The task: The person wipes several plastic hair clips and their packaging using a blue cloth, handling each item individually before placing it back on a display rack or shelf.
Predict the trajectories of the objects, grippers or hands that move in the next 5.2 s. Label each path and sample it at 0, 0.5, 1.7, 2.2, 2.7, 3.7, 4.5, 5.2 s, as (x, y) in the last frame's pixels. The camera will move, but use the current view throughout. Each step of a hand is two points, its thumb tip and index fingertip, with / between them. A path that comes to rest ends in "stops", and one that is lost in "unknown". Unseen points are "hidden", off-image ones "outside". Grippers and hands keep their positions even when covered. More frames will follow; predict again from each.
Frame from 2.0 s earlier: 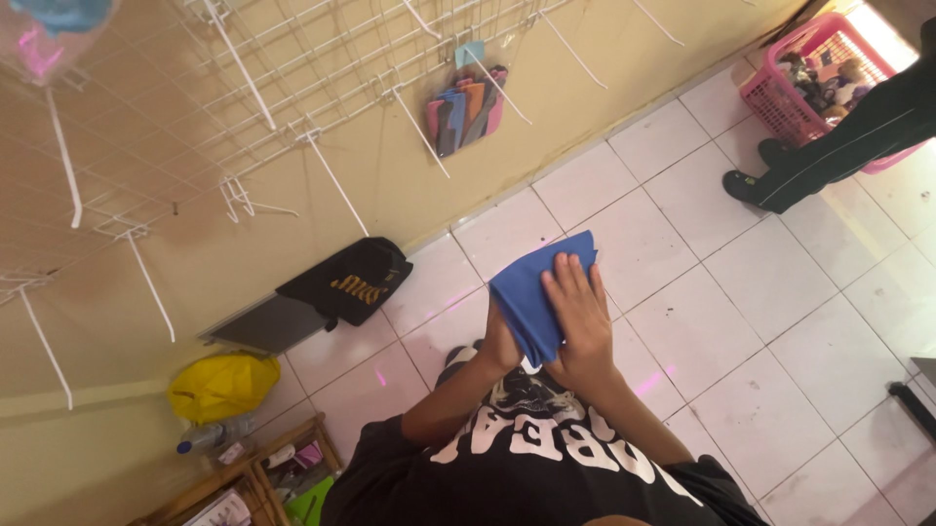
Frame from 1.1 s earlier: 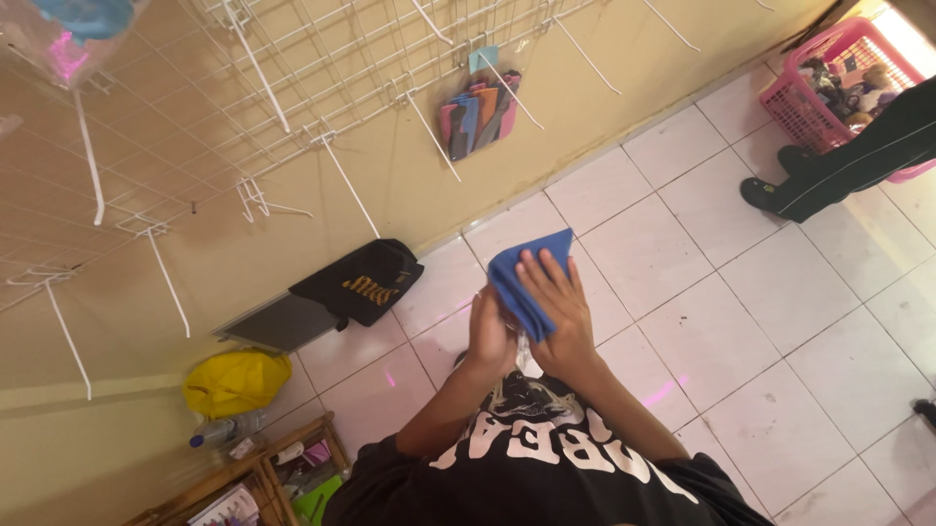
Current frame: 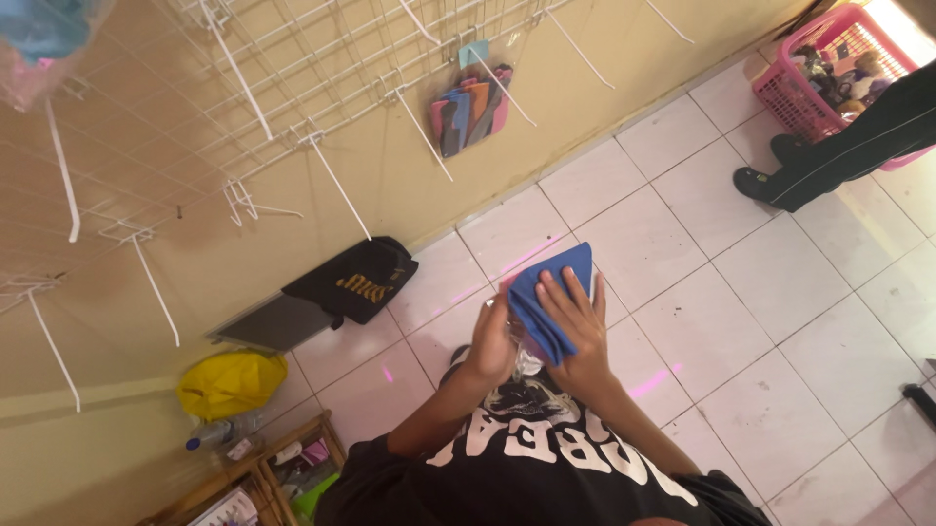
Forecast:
blue cloth: (550, 298) (543, 314) (537, 311) (544, 321) (563, 337) (605, 364) (596, 336) (617, 353)
packaged purple flower hair clip with pink card: (518, 307) (546, 273) (573, 270) (581, 274) (585, 288) (610, 312) (523, 268) (580, 285)
left hand: (499, 285)/(537, 282) (504, 265)/(566, 264) (458, 271)/(552, 235) (468, 286)/(556, 244) (506, 294)/(588, 256) (577, 315)/(627, 306) (458, 237)/(487, 218) (542, 248)/(590, 232)
right hand: (524, 332)/(534, 288) (514, 344)/(522, 304) (520, 337)/(512, 311) (523, 349)/(519, 319) (538, 359)/(546, 341) (583, 397)/(576, 383) (591, 342)/(567, 330) (634, 344)/(611, 326)

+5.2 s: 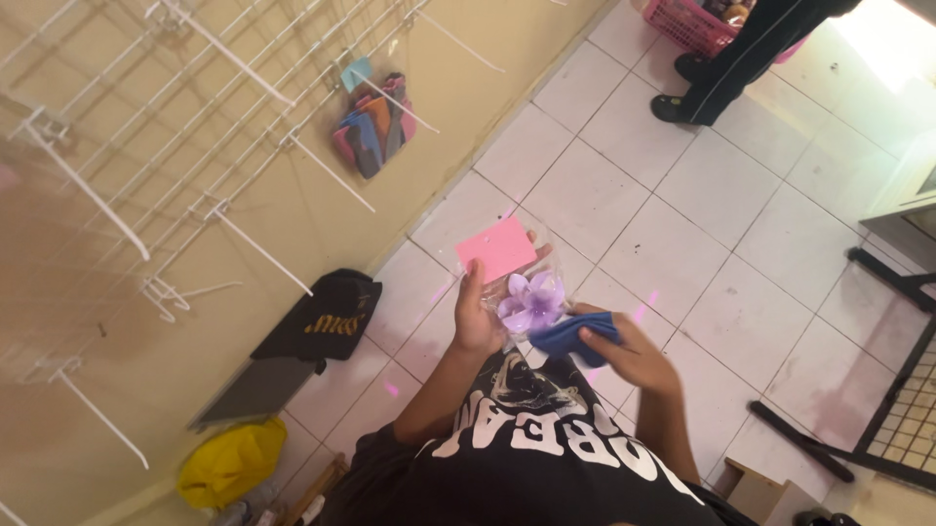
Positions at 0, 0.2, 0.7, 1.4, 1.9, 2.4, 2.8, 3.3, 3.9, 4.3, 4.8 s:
blue cloth: (576, 336) (652, 280) (582, 281) (617, 269) (498, 279) (462, 307) (438, 258) (586, 264) (512, 354) (542, 312) (499, 318)
packaged purple flower hair clip with pink card: (519, 285) (544, 280) (576, 244) (552, 278) (485, 253) (438, 278) (435, 298) (472, 274) (448, 241) (499, 265) (482, 251)
left hand: (472, 260)/(515, 230) (509, 248)/(554, 246) (528, 236)/(597, 251) (507, 231)/(565, 236) (422, 256)/(499, 236) (413, 267)/(448, 253) (386, 259)/(423, 243) (407, 253)/(455, 222) (363, 238)/(395, 185) (453, 254)/(489, 229) (433, 242)/(465, 227)
right hand: (588, 324)/(565, 311) (636, 294)/(621, 273) (555, 306)/(549, 260) (613, 286)/(612, 259) (480, 318)/(475, 299) (465, 364)/(462, 337) (443, 298)/(429, 263) (618, 254)/(589, 248) (521, 342)/(506, 347) (590, 278)/(532, 274) (482, 326)/(493, 304)

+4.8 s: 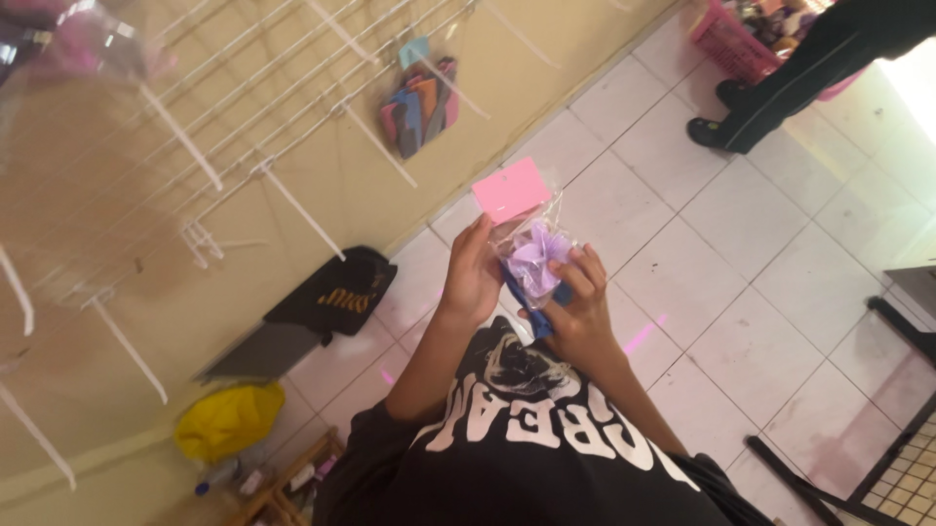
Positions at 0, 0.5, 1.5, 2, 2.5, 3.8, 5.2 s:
blue cloth: (537, 307) (546, 308) (566, 229) (472, 269) (466, 310) (462, 275) (492, 301)
packaged purple flower hair clip with pink card: (529, 237) (526, 211) (467, 259) (472, 231) (440, 236) (467, 227) (497, 253)
left hand: (482, 222)/(514, 211) (480, 191)/(516, 199) (427, 242)/(462, 261) (433, 253)/(481, 248) (373, 228)/(415, 202) (437, 253)/(465, 226) (426, 262)/(489, 222)
right hand: (517, 313)/(533, 292) (522, 301)/(537, 286) (572, 234)/(566, 192) (457, 300)/(445, 252) (466, 339)/(446, 316) (467, 307)/(446, 271) (464, 325)/(459, 308)

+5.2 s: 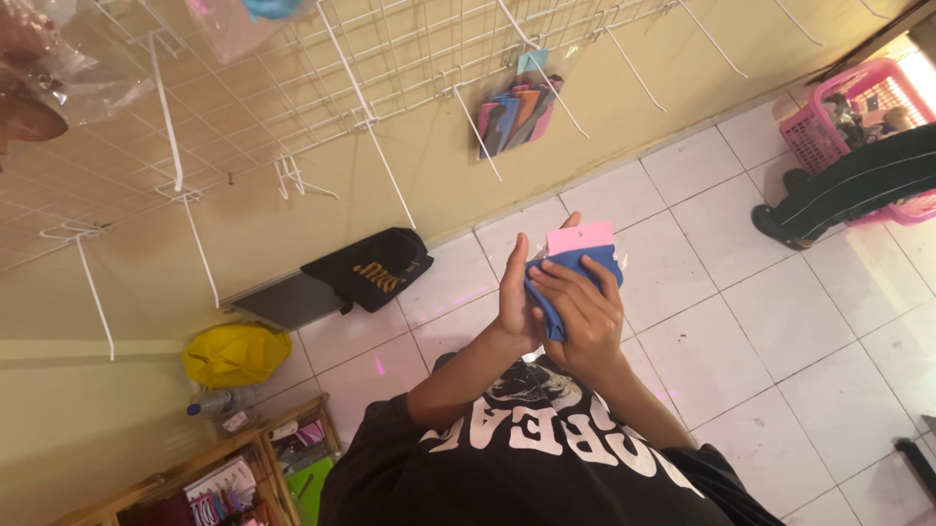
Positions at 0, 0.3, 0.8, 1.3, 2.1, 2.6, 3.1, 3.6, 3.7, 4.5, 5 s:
blue cloth: (570, 285) (584, 306) (600, 325) (549, 333) (642, 339) (556, 349) (635, 268) (571, 311) (583, 329) (599, 309) (562, 313)
packaged purple flower hair clip with pink card: (579, 247) (596, 263) (590, 268) (526, 251) (646, 283) (557, 266) (496, 273) (558, 271) (569, 285) (594, 245) (506, 243)
left hand: (513, 236)/(577, 218) (522, 232)/(598, 219) (552, 238)/(596, 253) (464, 216)/(510, 186) (559, 235)/(577, 204) (559, 273)/(560, 226) (447, 276)/(469, 256) (528, 297)/(546, 292) (524, 282)/(561, 285) (533, 225)/(525, 195) (466, 239)/(492, 213)
right hand: (537, 300)/(536, 283) (561, 326)/(563, 321) (621, 380)/(597, 343) (583, 367)/(535, 356) (648, 358)/(643, 314) (544, 339)/(553, 323) (645, 269)/(638, 226) (546, 353)/(544, 318) (556, 369)/(553, 334) (628, 310)/(621, 272) (564, 310)/(557, 270)

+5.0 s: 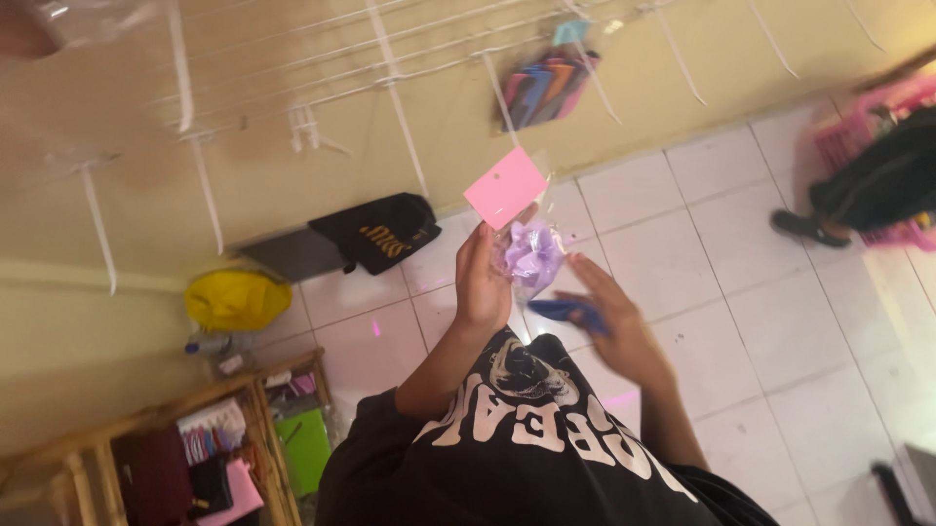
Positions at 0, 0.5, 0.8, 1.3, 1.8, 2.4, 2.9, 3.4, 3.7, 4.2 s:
blue cloth: (570, 313) (510, 268) (519, 296) (588, 257) (481, 282) (271, 319) outside outside outside outside
packaged purple flower hair clip with pink card: (524, 234) (486, 230) (474, 240) (509, 254) (421, 302) (164, 343) outside outside outside outside
left hand: (483, 224)/(513, 200) (465, 259)/(493, 243) (437, 246)/(465, 225) (466, 249)/(490, 226) (392, 308)/(412, 301) (147, 345)/(138, 320) outside unknown
right hand: (573, 310)/(571, 268) (499, 304)/(477, 278) (524, 334)/(506, 329) (615, 224)/(585, 229) (491, 273)/(459, 255) (266, 313)/(235, 283) outside outside outside outside

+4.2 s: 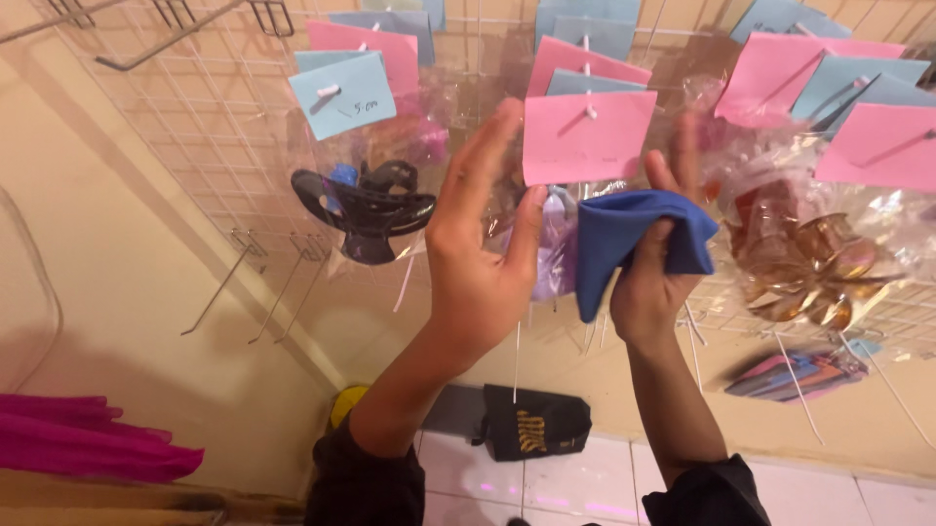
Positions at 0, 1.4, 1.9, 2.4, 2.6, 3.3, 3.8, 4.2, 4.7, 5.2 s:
blue cloth: (638, 238) outside outside outside outside outside outside outside outside (652, 504)
packaged black and blue hair clips with light blue card: hidden hidden hidden hidden hidden outside outside outside (574, 494) (607, 435)
left hand: (538, 188)/(505, 113) outside outside outside outside outside outside outside (525, 468)/(551, 451) (569, 367)/(591, 343)
right hand: (668, 218)/(662, 162) outside outside outside outside outside outside outside outside (696, 485)/(663, 469)

